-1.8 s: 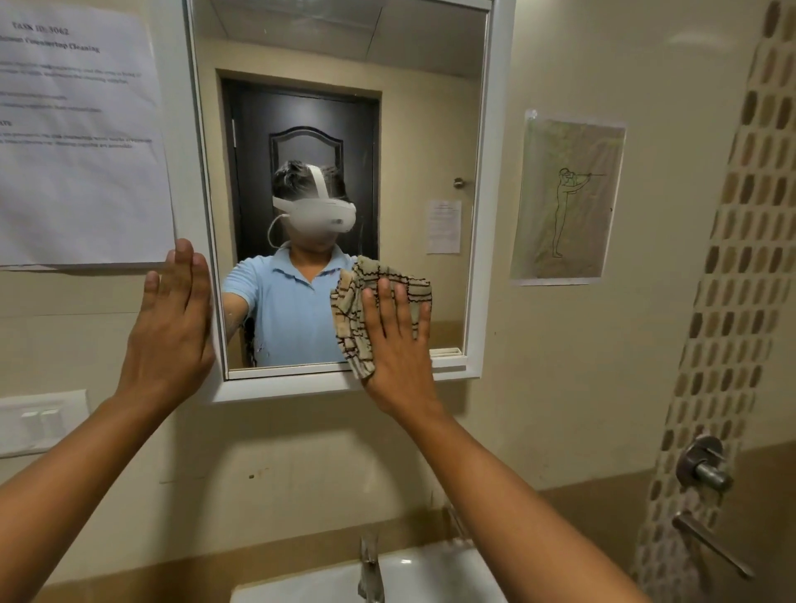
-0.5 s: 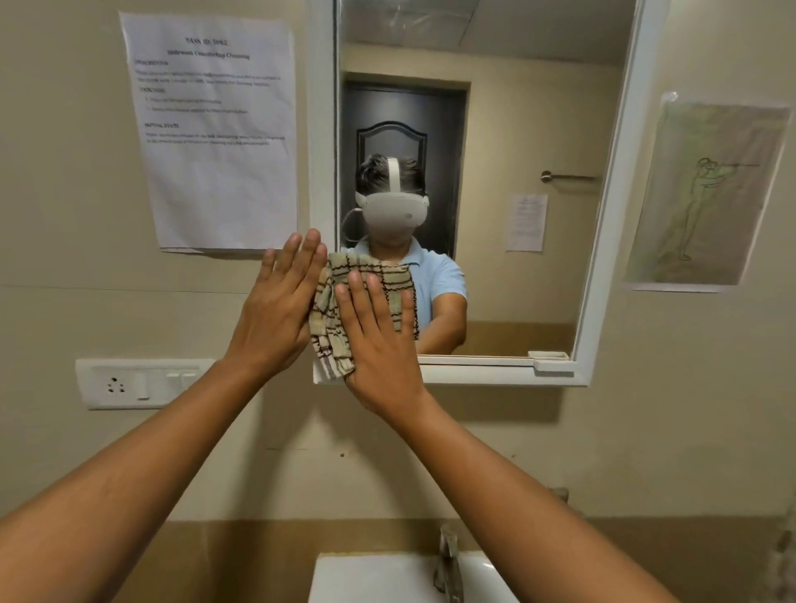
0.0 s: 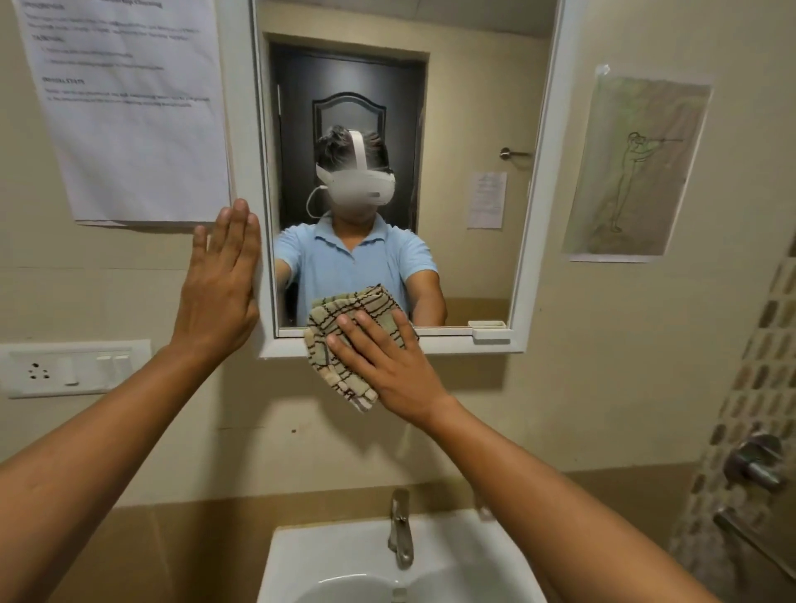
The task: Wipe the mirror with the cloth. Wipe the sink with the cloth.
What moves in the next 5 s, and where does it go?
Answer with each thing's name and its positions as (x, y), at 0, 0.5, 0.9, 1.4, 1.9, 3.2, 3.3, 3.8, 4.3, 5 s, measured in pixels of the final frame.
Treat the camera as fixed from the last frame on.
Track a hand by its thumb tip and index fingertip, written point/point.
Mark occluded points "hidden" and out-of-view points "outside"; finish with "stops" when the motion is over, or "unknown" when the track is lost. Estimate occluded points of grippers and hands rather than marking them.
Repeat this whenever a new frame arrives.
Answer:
beige plaid cloth: (353, 342) (448, 369) (468, 436) (414, 554) (359, 598) (362, 554) (361, 556) (309, 556) (399, 587) (469, 547)
left hand: (244, 279)/(247, 212) (324, 312)/(325, 255) (403, 419)/(392, 371) (422, 531)/(426, 534) (353, 567)/(367, 565) (405, 574)/(382, 533) (396, 590)/(385, 535) (328, 586)/(320, 538) outside/(414, 578) (504, 574)/(487, 529)
right hand: (370, 355)/(339, 329) (464, 383)/(432, 366) (485, 474)/(464, 419) (408, 544)/(387, 527) (362, 575)/(375, 570) (452, 578)/(451, 560) (450, 578)/(450, 561) (454, 586)/(451, 563) (505, 593)/(498, 558) (529, 590)/(518, 563)

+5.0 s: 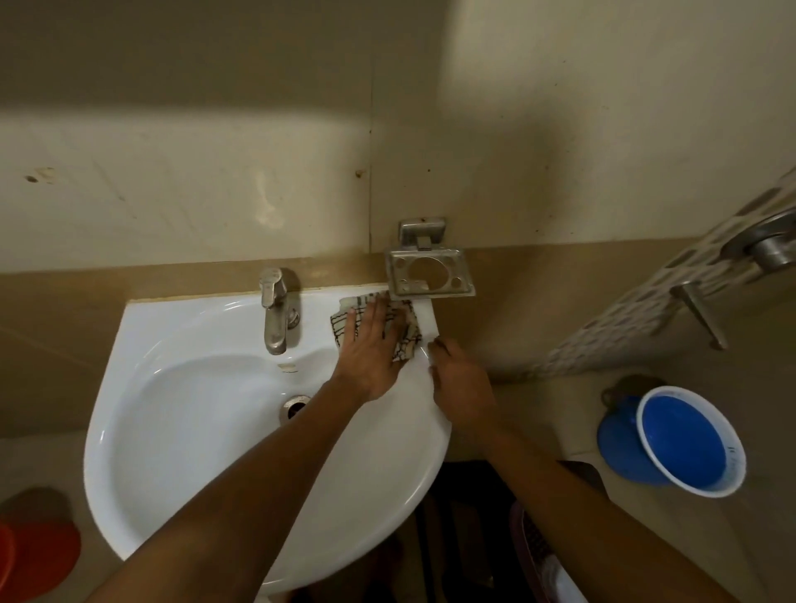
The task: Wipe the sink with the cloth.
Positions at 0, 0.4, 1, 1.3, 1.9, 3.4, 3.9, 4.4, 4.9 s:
beige plaid cloth: (373, 326) (394, 312) (430, 396) (413, 464) (181, 535) (154, 545) (100, 443) (148, 353) (148, 484)
left hand: (409, 353)/(400, 307) (421, 335)/(426, 294) (462, 430)/(449, 376) (432, 498)/(427, 436) (194, 573)/(215, 500) outside/(166, 528) (104, 492)/(132, 412) (169, 387)/(160, 335) (176, 519)/(186, 466)
right hand: (433, 368)/(429, 342) (434, 366)/(431, 345) (469, 359)/(459, 352) (436, 390)/(428, 372) (421, 482)/(414, 463) (338, 545)/(325, 536) (308, 555)/(293, 526) (298, 551)/(290, 521) (298, 533)/(297, 512)

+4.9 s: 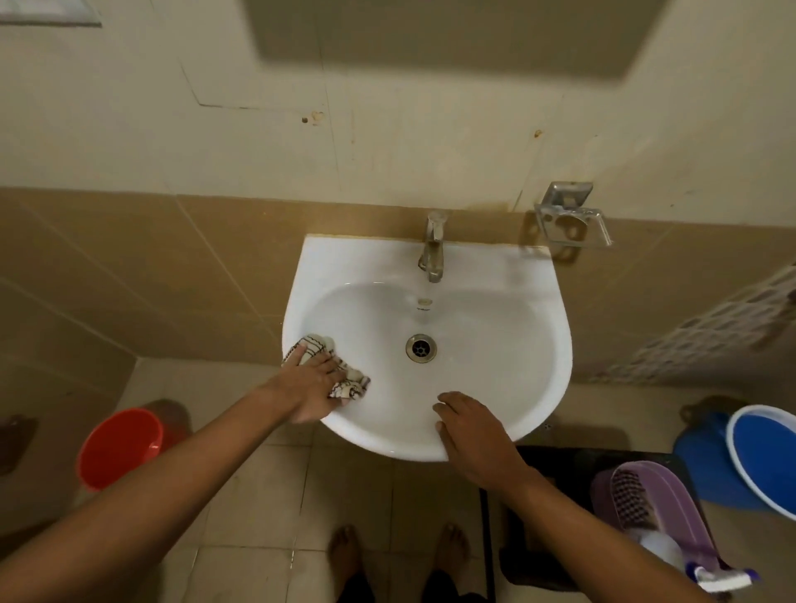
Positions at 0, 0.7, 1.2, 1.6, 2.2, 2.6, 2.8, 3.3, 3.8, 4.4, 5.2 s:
beige plaid cloth: (326, 368) (489, 373) (489, 305) (411, 305) (359, 251) (391, 277) (424, 293) (490, 279) (427, 298) (386, 331) (456, 370)
left hand: (349, 395)/(347, 363) (531, 373)/(492, 360) (479, 278)/(498, 284) (393, 285)/(405, 272) (386, 247)/(356, 232) (426, 294)/(412, 263) (449, 317)/(440, 284) (509, 310)/(511, 272) (428, 329)/(444, 287) (375, 314)/(391, 313) (448, 342)/(453, 333)
right hand: (442, 424)/(437, 411) (557, 371)/(548, 355) (563, 363)/(555, 345) (518, 366)/(510, 350) (477, 352)/(471, 335) (489, 353)/(482, 338) (493, 354)/(488, 339) (517, 358)/(514, 341) (512, 367)/(509, 351) (435, 350)/(439, 337) (468, 367)/(462, 356)

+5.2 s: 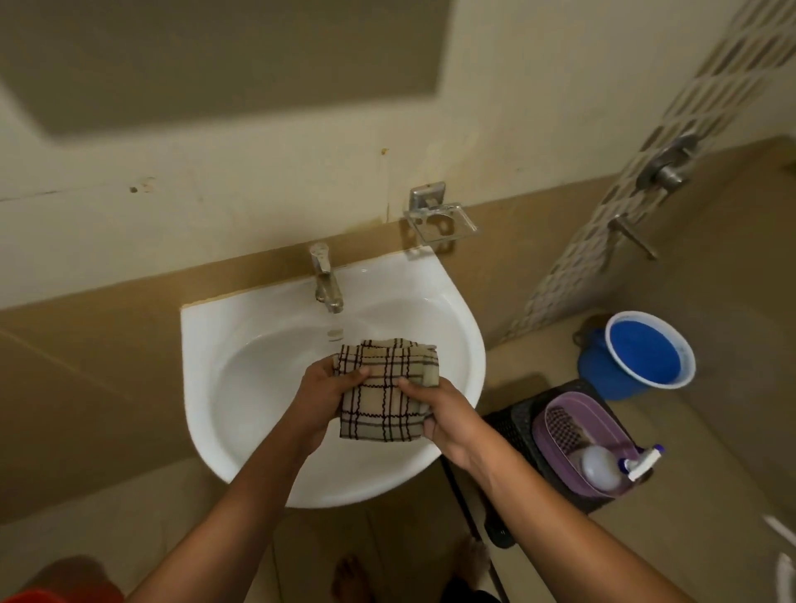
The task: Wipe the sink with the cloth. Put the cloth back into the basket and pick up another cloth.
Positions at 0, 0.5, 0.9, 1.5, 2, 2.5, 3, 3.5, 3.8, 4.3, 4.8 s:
beige plaid cloth: (387, 390) (583, 387) (661, 408) (646, 444) (627, 452) (624, 464) (639, 462) (608, 437) (586, 419) (577, 428) (598, 428)
dark purple checkered cloth: (563, 430) (563, 430) (563, 430) (563, 430) (564, 426) (565, 430) (579, 426) (557, 392) (546, 384) (563, 391) (600, 391)
left hand: (370, 367)/(373, 356) (556, 376)/(548, 381) (633, 396)/(627, 392) (589, 418)/(578, 411) (569, 424)/(553, 422) (570, 430)/(557, 425) (579, 421)/(583, 413) (557, 392)/(564, 387) (549, 381)/(555, 375) (563, 386)/(576, 379) (601, 388)/(614, 383)
right hand: (397, 384)/(388, 374) (577, 389)/(572, 371) (651, 413)/(650, 401) (648, 447)/(650, 441) (628, 458)/(636, 447) (628, 464)/(632, 461) (640, 467)/(645, 460) (609, 442)/(613, 437) (588, 424)/(585, 423) (569, 421)/(565, 422) (636, 375)/(617, 382)

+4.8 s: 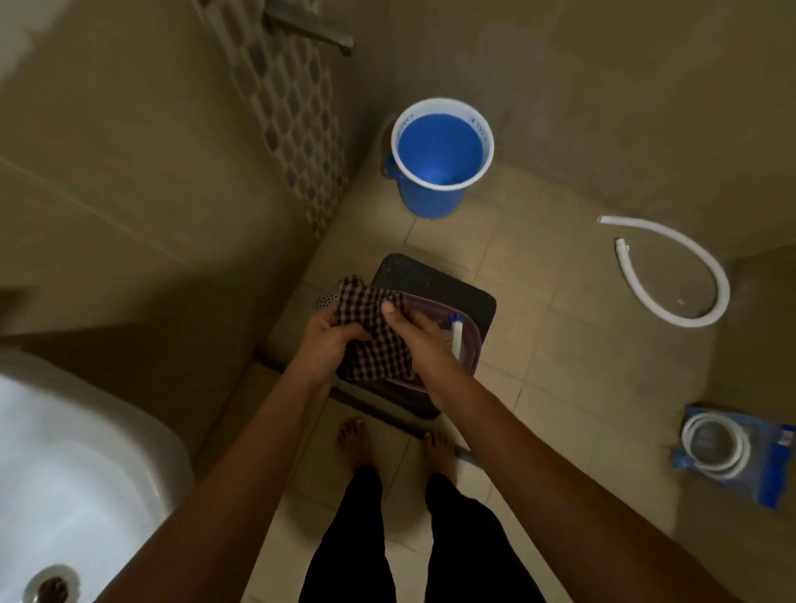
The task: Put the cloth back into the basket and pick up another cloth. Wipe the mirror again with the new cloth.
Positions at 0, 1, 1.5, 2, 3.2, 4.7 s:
beige plaid cloth: (400, 365) (393, 549) hidden hidden hidden hidden
dark purple checkered cloth: (372, 331) outside hidden hidden hidden hidden
left hand: (366, 334)/(375, 316) outside unknown
right hand: (383, 303)/(381, 306) outside unknown

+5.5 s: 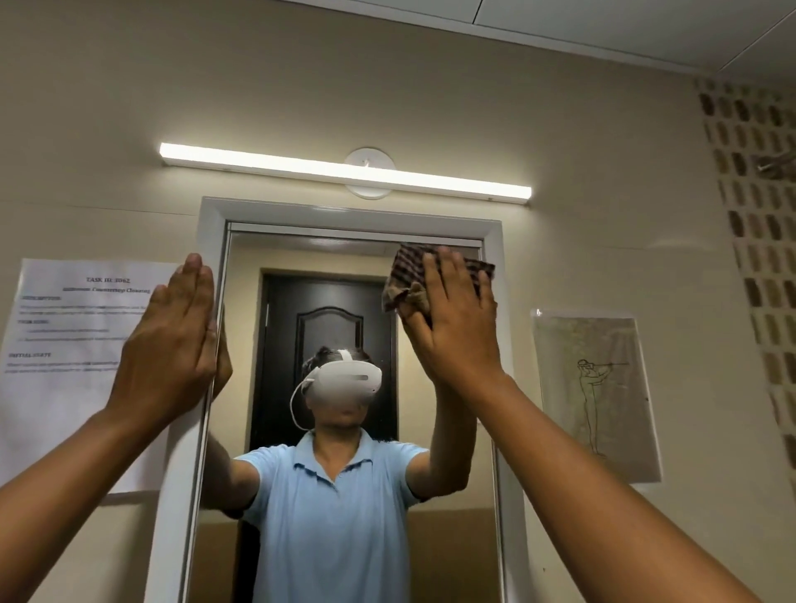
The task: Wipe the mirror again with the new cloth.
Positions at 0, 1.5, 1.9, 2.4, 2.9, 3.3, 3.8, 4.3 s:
dark purple checkered cloth: (434, 280) (301, 377) (445, 346) (321, 397) (259, 486) (433, 423) (394, 510) (229, 569)
left hand: (214, 322)/(205, 265) (189, 406)/(191, 334) (190, 413)/(189, 342) (187, 425)/(191, 359) (183, 442)/(184, 376) (181, 460)/(181, 394) (174, 471)/(177, 407) (173, 493)/(172, 431)
right hand: (411, 304)/(430, 255) (291, 416)/(292, 351) (418, 372)/(442, 321) (288, 429)/(313, 366) (248, 526)/(250, 454) (410, 458)/(426, 397) (353, 549)/(392, 480) outside/(208, 538)

